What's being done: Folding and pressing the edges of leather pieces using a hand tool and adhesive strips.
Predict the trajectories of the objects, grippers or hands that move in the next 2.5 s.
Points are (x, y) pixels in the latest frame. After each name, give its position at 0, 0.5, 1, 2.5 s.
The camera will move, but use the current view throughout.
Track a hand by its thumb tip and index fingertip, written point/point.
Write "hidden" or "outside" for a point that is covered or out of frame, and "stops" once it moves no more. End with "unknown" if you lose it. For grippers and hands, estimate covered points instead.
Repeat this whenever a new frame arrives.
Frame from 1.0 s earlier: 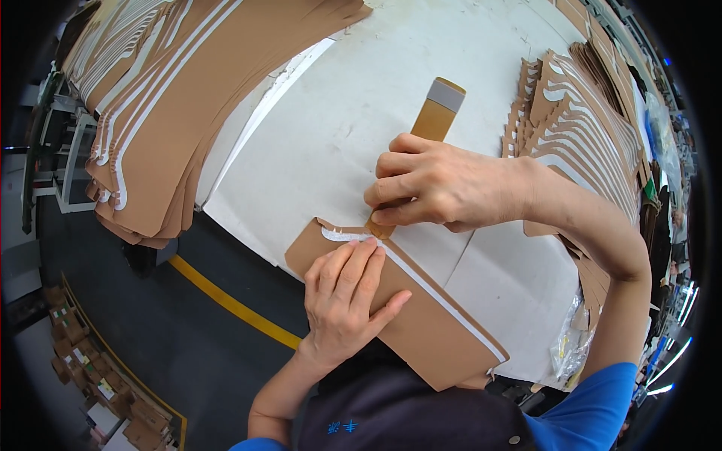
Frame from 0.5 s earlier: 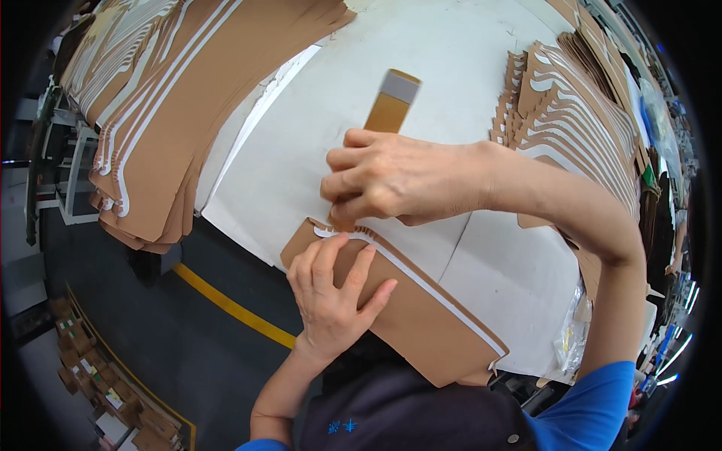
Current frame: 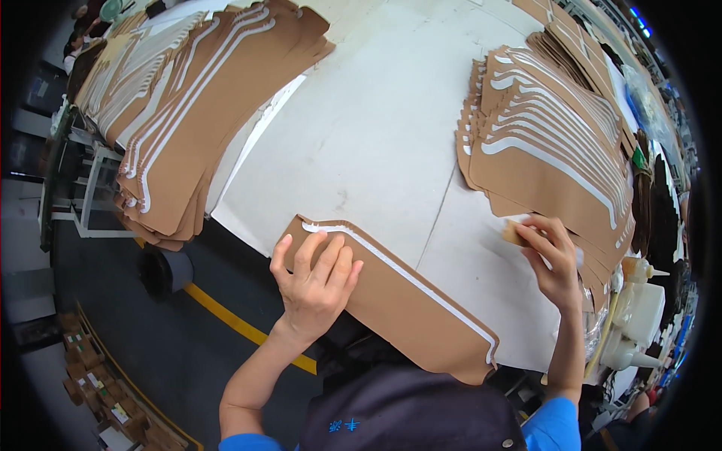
flat tan scraper tool: (521, 236) (566, 272) (573, 273) (578, 290)
brown leather piece with white strip: (395, 302) (430, 316) (224, 95) (287, 74)
left hand: (354, 264)/(347, 240) (363, 249)/(357, 234) (153, 117)/(150, 114) (575, 139)/(553, 131)
right hand: (525, 251)/(519, 228) (560, 288)/(570, 272) (560, 280)/(570, 264) unknown

